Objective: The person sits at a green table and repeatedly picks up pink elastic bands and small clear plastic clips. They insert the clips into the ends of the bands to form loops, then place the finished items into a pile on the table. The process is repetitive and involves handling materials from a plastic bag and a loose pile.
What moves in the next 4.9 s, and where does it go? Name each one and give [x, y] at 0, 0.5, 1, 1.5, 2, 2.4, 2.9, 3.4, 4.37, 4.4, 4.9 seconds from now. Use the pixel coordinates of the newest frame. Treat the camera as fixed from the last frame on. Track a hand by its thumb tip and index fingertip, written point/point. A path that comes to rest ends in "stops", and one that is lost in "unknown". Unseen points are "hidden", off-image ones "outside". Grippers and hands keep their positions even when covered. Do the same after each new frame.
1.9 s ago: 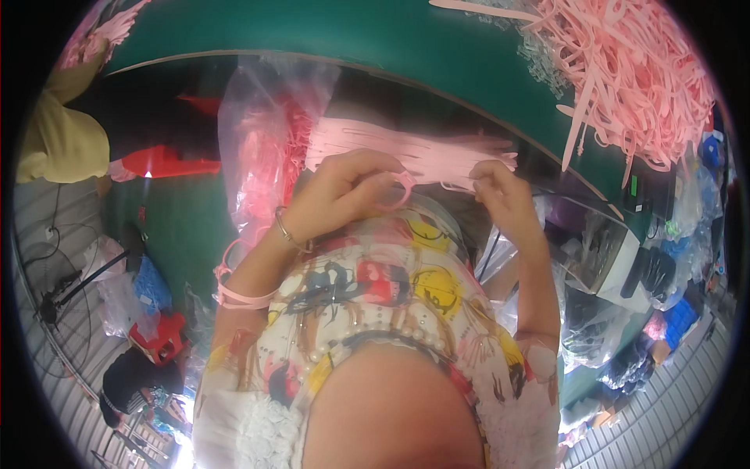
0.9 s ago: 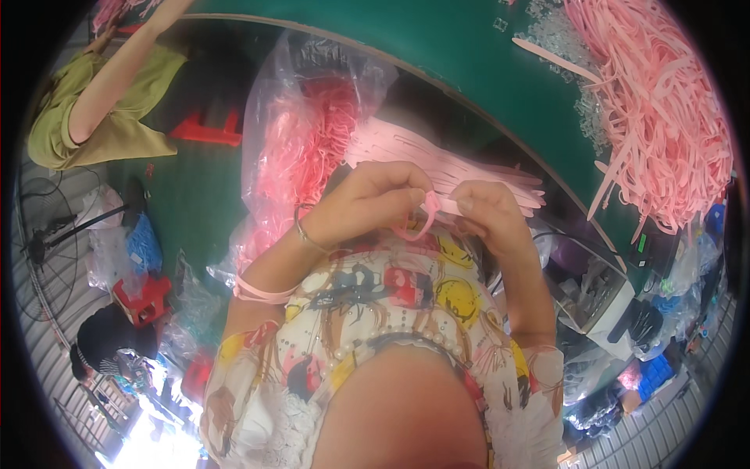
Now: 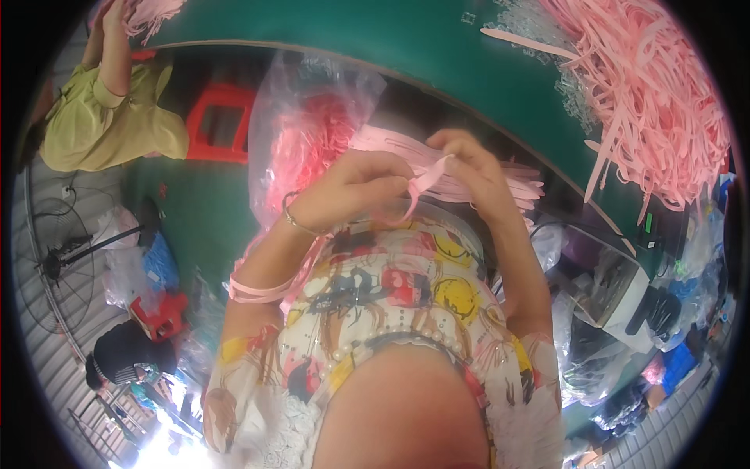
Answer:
pink goggle frame: [405, 204] [363, 212] [353, 216] hidden hidden hidden hidden hidden hidden hidden hidden
pink elastic strap: [431, 175] [405, 183] [402, 192] [425, 215] [432, 216] [427, 192] [422, 198] [423, 194] [417, 213] [417, 213] [422, 197]
clear plastic clip: hidden hidden hidden hidden hidden [437, 119] [418, 181] [419, 182] [422, 186] stops
left hand: [404, 181]/[414, 182] [378, 186]/[379, 194] [366, 201]/[367, 205] [398, 219]/[395, 222] [407, 222]/[403, 219] [406, 199]/[403, 201] [417, 202]/[410, 205] [409, 199]/[407, 200] [402, 206]/[403, 213] [403, 206]/[404, 213] [408, 199]/[416, 185]
right hand: [444, 163]/[441, 159] [428, 182]/[428, 187] [434, 182]/[423, 178] [480, 151]/[472, 142] [473, 23]/[479, 17] [447, 117]/[441, 115] [424, 180]/[417, 163] [429, 186]/[425, 172] [430, 211]/[424, 203] [431, 211]/[425, 203] [432, 186]/[432, 182]

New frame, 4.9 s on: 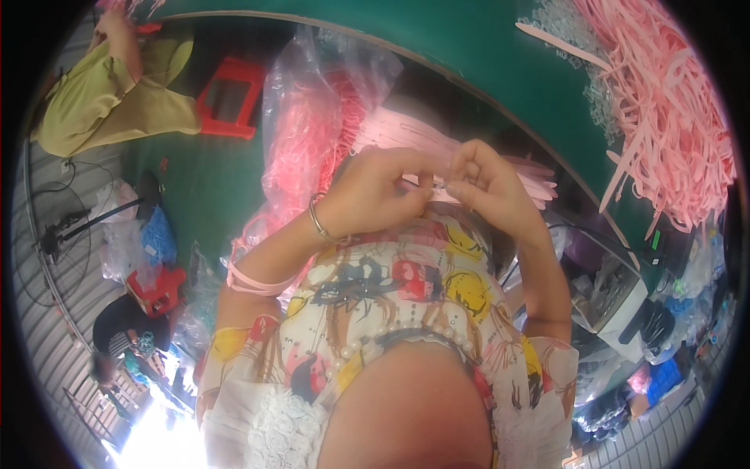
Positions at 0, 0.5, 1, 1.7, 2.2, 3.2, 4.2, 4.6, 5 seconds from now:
pink goggle frame: hidden hidden hidden hidden hidden hidden [579, 109] [473, 122] [517, 154]
pink elastic strap: [438, 190] [433, 182] [441, 167] [438, 171] [449, 198] [438, 192] [466, 188] [464, 204] [487, 170]
clear plastic clip: [439, 182] [438, 179] [443, 165] [442, 172] [439, 170] [432, 164] hidden hidden hidden
left hand: [423, 191]/[432, 177] [424, 185]/[437, 164] [436, 167]/[440, 158] [426, 176]/[423, 169] [425, 199]/[426, 188] [424, 162]/[420, 167] [332, 90]/[346, 77] [416, 77]/[444, 95] [481, 134]/[484, 142]
right hand: [450, 180]/[449, 175] [449, 179]/[443, 180] [450, 161]/[454, 158] [449, 177]/[448, 179] [442, 176]/[448, 196] [434, 173]/[435, 158] [633, 223]/[611, 207] [500, 208]/[500, 168] [504, 178]/[539, 135]

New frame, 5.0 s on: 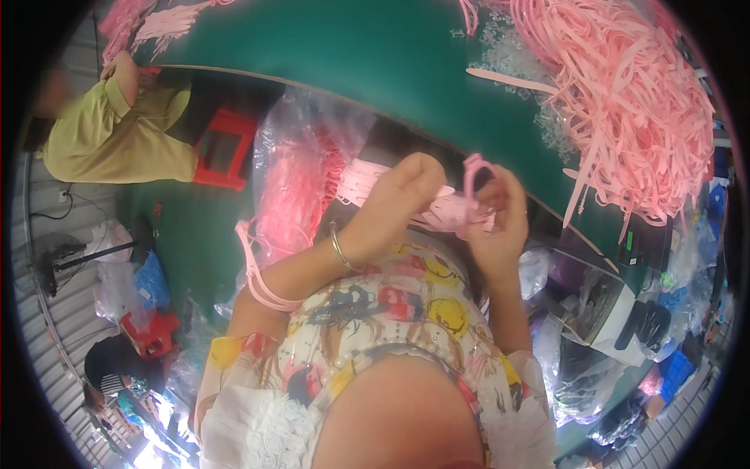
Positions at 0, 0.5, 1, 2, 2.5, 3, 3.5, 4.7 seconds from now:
pink goggle frame: [476, 188] [465, 213] [451, 204] [503, 225] [471, 250] hidden hidden hidden
pink elastic strap: [448, 205] [442, 209] [440, 220] [466, 211] [457, 228] [465, 234] [460, 231] [441, 230]
left hand: [437, 174]/[441, 181] [435, 171]/[442, 186] [440, 188]/[439, 177] [444, 200]/[440, 213] [434, 222]/[425, 221] [458, 212]/[447, 221] [488, 140]/[487, 131] [446, 107]/[461, 85]
right hand: [467, 211]/[493, 168] [457, 234]/[468, 177] [451, 225]/[466, 170] [493, 246]/[494, 203] [474, 241]/[471, 241] [483, 249]/[485, 250] [478, 247]/[480, 247] [460, 244]/[461, 245]

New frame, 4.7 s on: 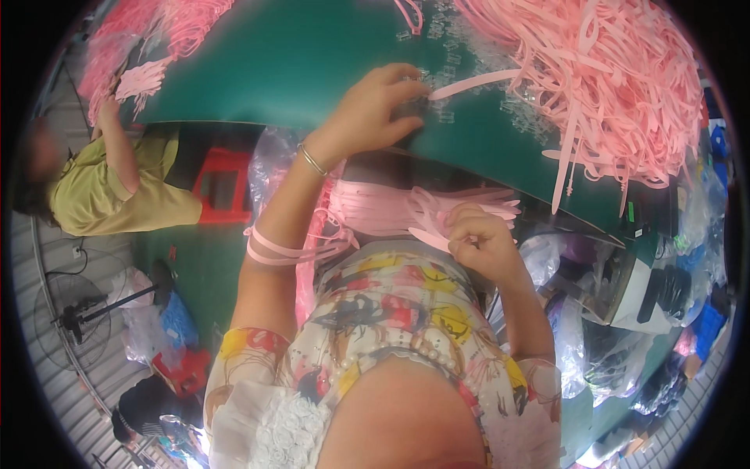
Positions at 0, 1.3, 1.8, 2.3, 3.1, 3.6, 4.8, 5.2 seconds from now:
pink elastic strap: [431, 237] [422, 239] [430, 249] [435, 255] [437, 254] [440, 245] [422, 242] [411, 239]
clear plastic clip: [422, 103] [437, 218] [443, 231] [442, 240] [441, 253] [438, 247] [422, 242] [423, 237]
left hand: [415, 117]/[425, 91] [429, 212]/[435, 196] [434, 231]/[443, 222] [424, 247]/[438, 234] [435, 259]/[435, 262] [431, 248]/[436, 253] [416, 237]/[412, 249] [413, 245]/[416, 245]
right hand: [452, 247]/[453, 248] [445, 244]/[449, 242] [452, 251]/[456, 245] [455, 247]/[458, 246] [449, 246]/[452, 245] [450, 244]/[454, 242] [429, 246]/[426, 237] [432, 240]/[426, 228]

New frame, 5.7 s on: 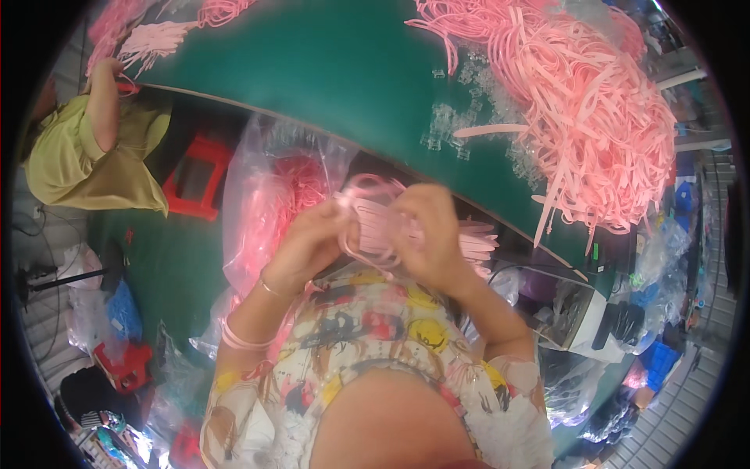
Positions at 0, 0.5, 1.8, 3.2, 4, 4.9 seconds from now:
pink goggle frame: [361, 217] [244, 268] hidden hidden hidden hidden
pink elastic strap: [375, 249] [235, 283] hidden hidden hidden hidden
pink goggle frame: hidden hidden hidden [407, 268] [378, 262] [386, 272]
pink elastic strap: hidden hidden [444, 245] [460, 287] [403, 252] [406, 263]
left hand: [345, 215]/[357, 213] [406, 234]/[418, 229] [387, 223]/[391, 211] [402, 256]/[409, 255] [373, 243]/[383, 247] [383, 253]/[388, 263]
right hand: [388, 231]/[397, 204] [252, 283]/[260, 285] [440, 248]/[441, 233] [465, 286]/[453, 276] [414, 250]/[405, 251] [405, 257]/[402, 266]

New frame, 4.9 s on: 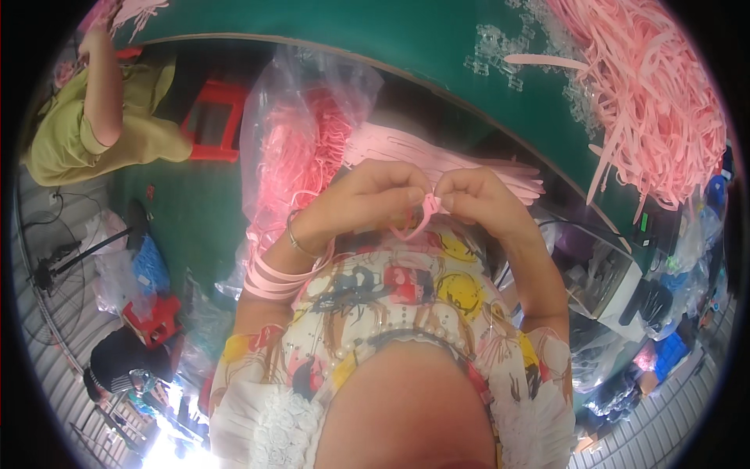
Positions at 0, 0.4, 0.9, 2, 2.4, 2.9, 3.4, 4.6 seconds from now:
pink goggle frame: [420, 217] [418, 219] [417, 209] [382, 222] [385, 222] [375, 226] hidden hidden
pink elastic strap: [443, 206] [441, 207] [433, 179] [425, 194] [428, 197] [427, 198] [430, 201] [448, 206]
left hand: [417, 195]/[422, 207] [416, 195]/[421, 207] [418, 188]/[418, 196] [399, 197]/[393, 215] [395, 206]/[393, 212] [389, 209]/[384, 218] [400, 214]/[400, 222] [421, 214]/[417, 225]
right hand: [442, 200]/[438, 210] [444, 199]/[440, 209] [433, 189]/[441, 185] [449, 192]/[448, 187] [456, 187]/[449, 175] [461, 183]/[458, 173] [452, 185]/[448, 173] [492, 92]/[491, 80]

